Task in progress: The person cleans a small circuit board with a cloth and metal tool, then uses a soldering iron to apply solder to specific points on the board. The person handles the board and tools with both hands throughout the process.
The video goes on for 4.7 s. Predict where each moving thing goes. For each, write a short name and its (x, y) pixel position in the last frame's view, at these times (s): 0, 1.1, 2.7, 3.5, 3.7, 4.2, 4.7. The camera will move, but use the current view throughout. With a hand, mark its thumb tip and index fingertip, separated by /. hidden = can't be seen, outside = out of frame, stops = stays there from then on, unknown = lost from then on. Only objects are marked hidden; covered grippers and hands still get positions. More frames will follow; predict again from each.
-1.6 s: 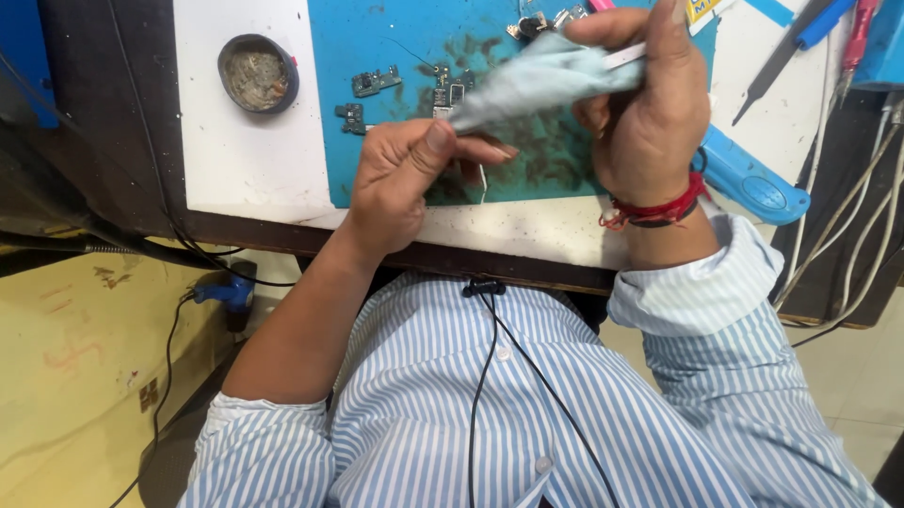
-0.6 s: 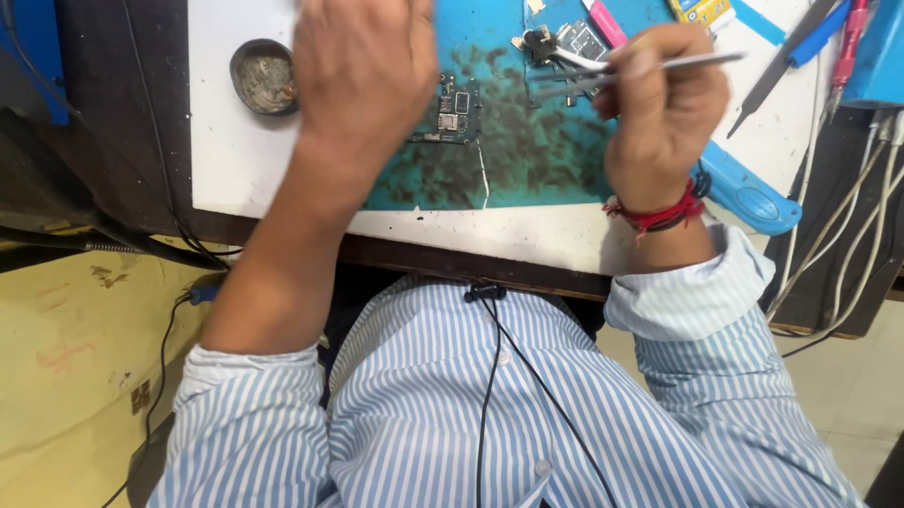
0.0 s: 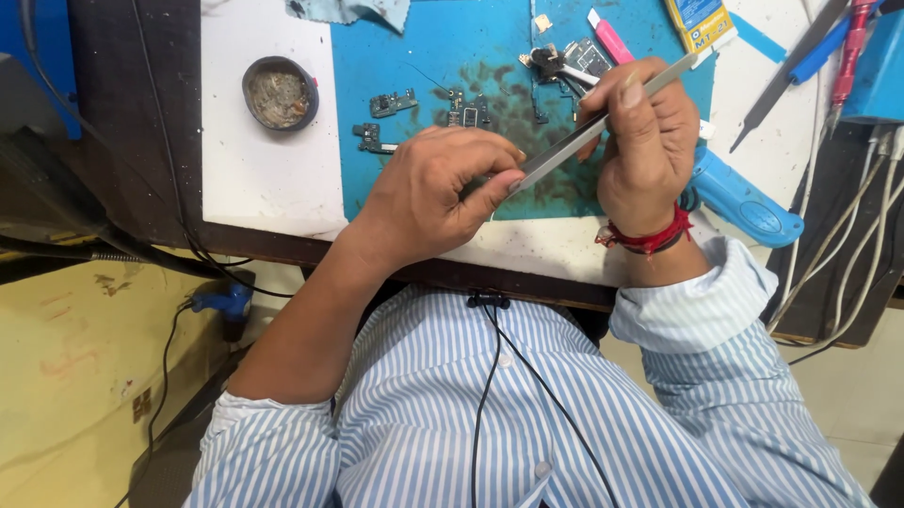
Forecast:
metal tweezers: (600, 124) (582, 129) (564, 136) stops
left hand: (520, 180)/(508, 170) (476, 159)/(446, 116) (467, 162)/(452, 123) stops
right hand: (637, 88)/(597, 112) (513, 125)/(515, 107) (500, 130)/(502, 115) (499, 129)/(502, 114) (499, 130)/(501, 115) stops

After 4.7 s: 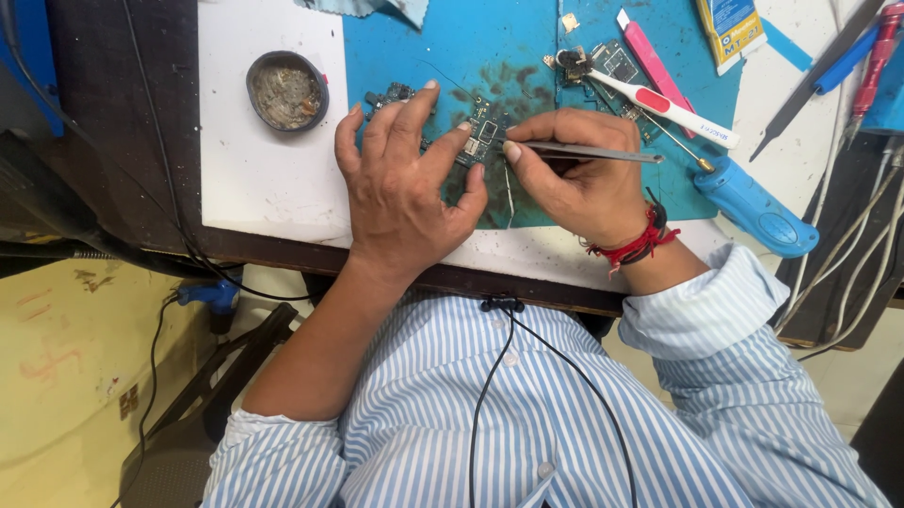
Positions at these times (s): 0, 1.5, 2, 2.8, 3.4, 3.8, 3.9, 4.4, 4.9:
metal tweezers: (582, 150) (577, 152) (570, 159) (573, 155) (592, 55) (531, 93) (545, 93) stops
L-shaped green circuit board: (480, 137) (479, 138) (478, 138) (478, 140) (476, 155) stops
black soldering iron: hidden hidden hidden hidden hidden hidden hidden (651, 127) (623, 128)
left hand: (479, 170)/(462, 132) (477, 171)/(462, 133) (477, 172)/(462, 133) (478, 173)/(461, 134) (357, 106)/(306, 44) outside (66, 78)/(120, 53) (601, 355)/(631, 275) (440, 187)/(442, 145)
right hand: (514, 146)/(516, 130) (508, 147)/(510, 128) (500, 154)/(506, 137) (502, 151)/(508, 131) (586, 90)/(610, 81) (560, 105)/(587, 84) (543, 119)/(567, 89) (623, 120)/(630, 59) (594, 91)/(592, 85)

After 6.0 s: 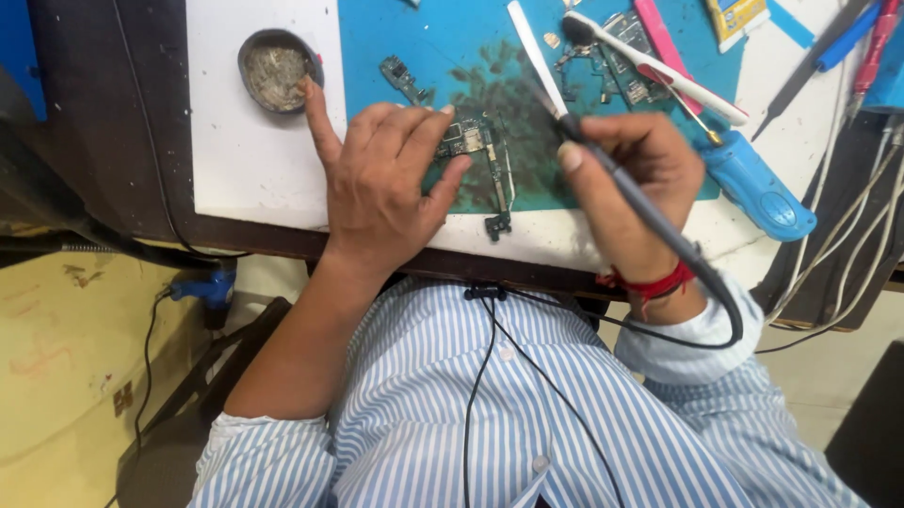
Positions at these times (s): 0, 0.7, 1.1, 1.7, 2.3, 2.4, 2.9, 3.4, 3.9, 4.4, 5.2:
black soldering iron: (621, 183) (579, 226) (576, 224) (579, 225) (597, 212) (602, 208) (571, 236) (658, 201) (611, 267) (654, 216) (589, 220)
left hand: (467, 158)/(448, 116) (465, 164)/(466, 150) stops
right hand: (576, 152)/(593, 136) (524, 177)/(540, 170) (524, 177)/(539, 170) (528, 176)/(543, 172) (553, 159)/(565, 153) (558, 149)/(569, 147) (554, 193)/(537, 174) (598, 150)/(598, 162) (580, 225)/(561, 211) (601, 176)/(607, 169) (523, 178)/(540, 169)

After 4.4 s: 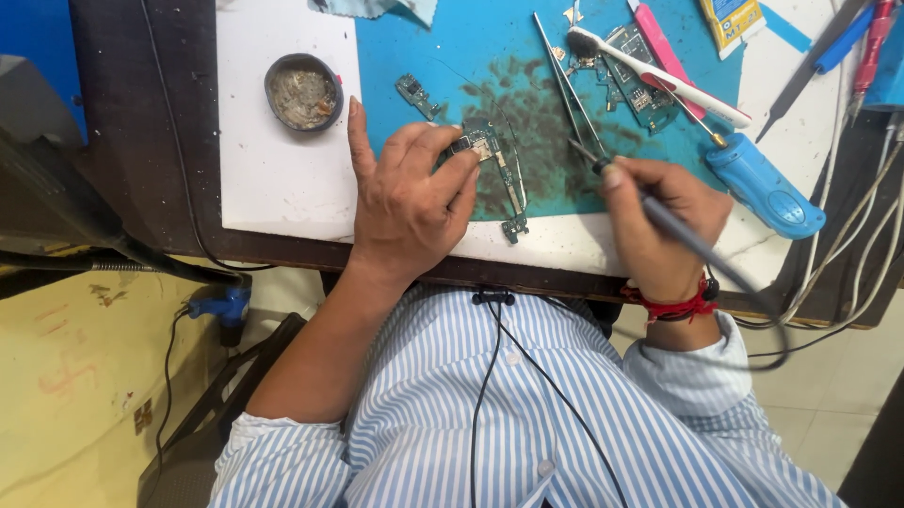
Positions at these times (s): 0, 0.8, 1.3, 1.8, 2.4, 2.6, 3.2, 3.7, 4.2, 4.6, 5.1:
L-shaped green circuit board: (482, 144) (478, 138) (478, 139) (478, 139) (477, 140) (477, 140) (477, 139) (477, 141) (478, 141) (479, 141) (485, 168)
black soldering iron: (661, 216) (597, 220) (595, 223) (596, 222) (596, 225) (596, 225) (593, 223) (595, 227) (596, 224) (610, 218) (590, 170)
left hand: (475, 171)/(473, 157) (477, 175)/(476, 157) (477, 174)/(475, 159) (477, 174)/(475, 159) (477, 174)/(475, 160) (477, 175)/(475, 159) (476, 175)/(474, 159) (476, 173)/(474, 160) (477, 172)/(474, 158) (476, 174)/(474, 161) (452, 165)/(441, 136)
right hand: (608, 177)/(613, 171) (531, 182)/(547, 172) (527, 181)/(544, 172) (528, 181)/(544, 171) (528, 181)/(545, 174) (528, 181)/(544, 174) (527, 180)/(542, 173) (528, 182)/(542, 175) (528, 182)/(542, 175) (556, 167)/(564, 151) (579, 119)/(591, 106)

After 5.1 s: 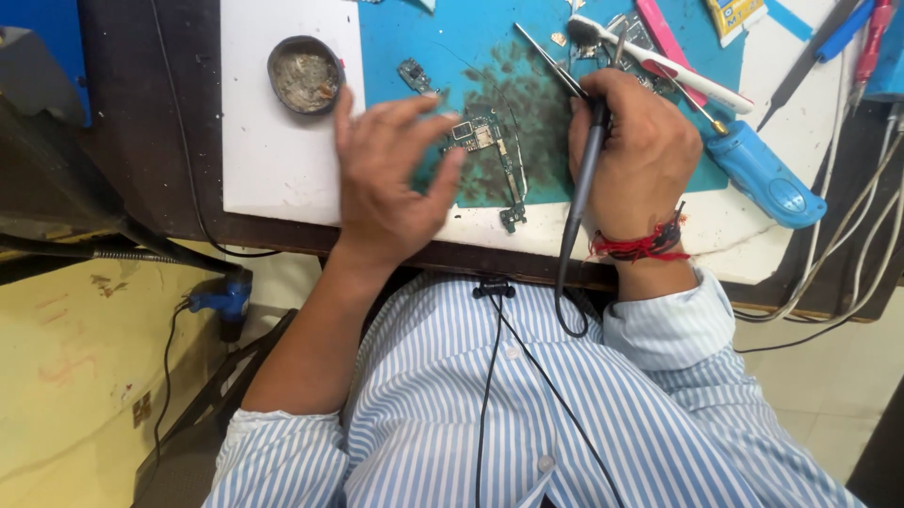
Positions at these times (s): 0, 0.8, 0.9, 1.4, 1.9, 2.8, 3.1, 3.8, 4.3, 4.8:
metal tweezers: (565, 78) (646, 125) (647, 137) (586, 152) (583, 151) (628, 119) (596, 161) (365, 110) (376, 137) (416, 114)
L-shaped green circuit board: (483, 134) (483, 134) (483, 134) (483, 134) (483, 134) (483, 134) (483, 134) (483, 134) (459, 114) (465, 94)
black soldering iron: (590, 155) (632, 168) (645, 175) (598, 184) (596, 186) (650, 154) (602, 188) (586, 220) (522, 245) (590, 200)
round black solder tin: (305, 76) (418, 127) (454, 140) (480, 148) (481, 149) (319, 97) (301, 80) stops
left hand: (452, 150)/(442, 120) (470, 158)/(392, 79) (501, 177)/(426, 97) (525, 180)/(457, 109) (526, 178)/(459, 106) (369, 118)/(277, 56) (461, 150)/(415, 97) (443, 133)/(421, 114) (449, 133)/(436, 118) (472, 106)/(458, 106)
right hand: (580, 104)/(592, 90) (594, 121)/(612, 102) (594, 132)/(617, 116) (549, 158)/(566, 138) (546, 156)/(565, 138) (600, 132)/(622, 109) (551, 154)/(583, 134) (542, 197)/(549, 164) (482, 227)/(497, 184) (543, 159)/(555, 142)

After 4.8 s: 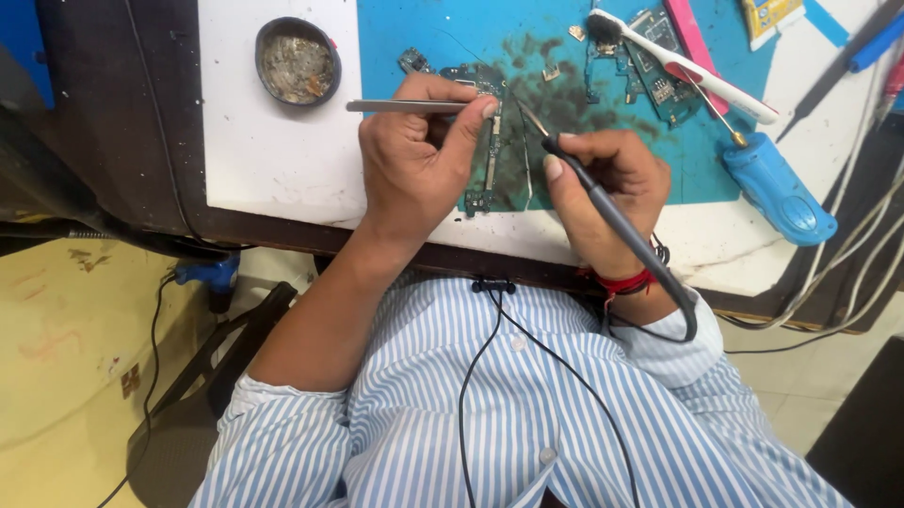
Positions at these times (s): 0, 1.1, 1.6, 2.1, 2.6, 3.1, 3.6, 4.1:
black soldering iron: (605, 205) (583, 211) stops
right hand: (556, 159)/(570, 142) (531, 168)/(543, 154) stops

